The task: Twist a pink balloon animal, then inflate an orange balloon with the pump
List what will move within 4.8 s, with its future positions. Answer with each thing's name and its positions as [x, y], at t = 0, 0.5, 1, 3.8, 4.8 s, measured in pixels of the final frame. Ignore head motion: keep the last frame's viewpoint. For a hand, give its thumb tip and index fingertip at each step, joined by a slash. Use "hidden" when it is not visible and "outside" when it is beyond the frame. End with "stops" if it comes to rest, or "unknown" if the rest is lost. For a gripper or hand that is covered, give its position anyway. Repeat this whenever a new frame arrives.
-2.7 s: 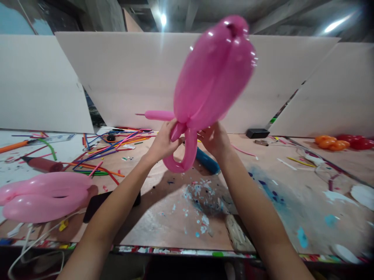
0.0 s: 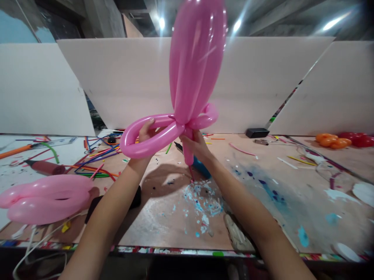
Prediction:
pink twisted balloon animal: [186, 97] [183, 101] [193, 104] [203, 90] [183, 97]
left hand: [153, 119]/[161, 119] [163, 130]/[167, 127] [175, 138]/[178, 132] [186, 147]/[177, 140] [189, 145]/[189, 140]
right hand: [182, 134]/[182, 128] [184, 129]/[188, 139] [189, 124]/[191, 133] [184, 138]/[188, 134] [183, 139]/[184, 133]

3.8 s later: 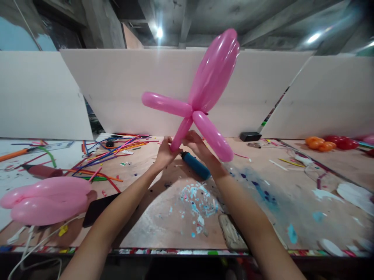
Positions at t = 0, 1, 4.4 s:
pink twisted balloon animal: [198, 97] [179, 104] hidden
left hand: [183, 150]/[173, 143] [186, 148]/[186, 144] [151, 136]/[150, 138]
right hand: [180, 142]/[184, 137] [179, 143]/[181, 136] [219, 156]/[217, 152]

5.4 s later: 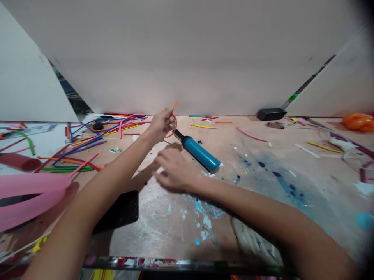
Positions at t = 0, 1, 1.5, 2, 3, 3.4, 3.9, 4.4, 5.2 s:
long orange balloon: [174, 114] [177, 134] [178, 131] [176, 131] [175, 131] [175, 132] [174, 132] [175, 131] [177, 130]
blue hand pump: [199, 152] [218, 120] [218, 123] [205, 141] [189, 196] [187, 197] [188, 196] [187, 199] [184, 215]
left hand: [173, 108]/[170, 115] [176, 140]/[180, 138] [178, 144]/[180, 136] [174, 140]/[175, 135] [171, 138]/[174, 132] [171, 138]/[174, 133] [170, 135]/[171, 132] [172, 138]/[172, 132] [182, 149]/[180, 136]
right hand: [151, 176]/[155, 166] [218, 129]/[230, 116] [222, 126]/[228, 123] [199, 147]/[201, 137] [174, 164]/[176, 160] [176, 164]/[176, 160] [174, 164]/[178, 160] [174, 164]/[175, 160] [180, 147]/[182, 147]

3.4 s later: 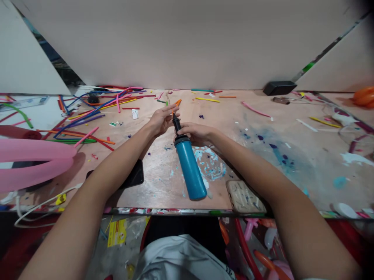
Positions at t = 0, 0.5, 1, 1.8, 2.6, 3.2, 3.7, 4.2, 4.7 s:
long orange balloon: [176, 104] [176, 104] [176, 102] [179, 100] stops
blue hand pump: [188, 163] [189, 163] [189, 165] [185, 178] stops
left hand: [173, 110]/[175, 105] [171, 108]/[173, 104] [174, 110]/[173, 105] [184, 120]/[182, 108] [184, 124]/[181, 107] [185, 126]/[184, 115] [181, 128]/[185, 119] stops
right hand: [178, 134]/[178, 131] [176, 135]/[179, 132] [176, 134]/[177, 132] [182, 119]/[184, 119] [185, 124]/[183, 122] [186, 125]/[182, 123] [187, 125]/[182, 125] [187, 125]/[184, 124] [188, 126]/[186, 124]

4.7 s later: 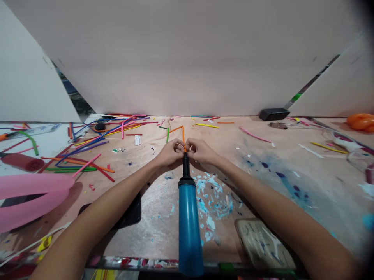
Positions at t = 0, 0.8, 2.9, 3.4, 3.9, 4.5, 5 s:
long orange balloon: [182, 128] [184, 129] [185, 131] [185, 131] [179, 130] [182, 129] [175, 119]
blue hand pump: [189, 218] [189, 219] [191, 218] [188, 215] [184, 177] [184, 170] [169, 190]
left hand: [184, 156]/[185, 148] [187, 158]/[185, 153] [191, 151]/[193, 157] [191, 150]/[195, 156] [175, 131]/[174, 133] [177, 122]/[175, 126] [171, 121]/[169, 121]

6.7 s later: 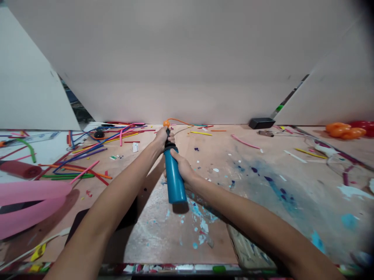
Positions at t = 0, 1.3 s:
long orange balloon: [174, 120] [164, 90]
blue hand pump: [174, 173] [173, 186]
left hand: [169, 124]/[168, 126] [162, 116]/[161, 119]

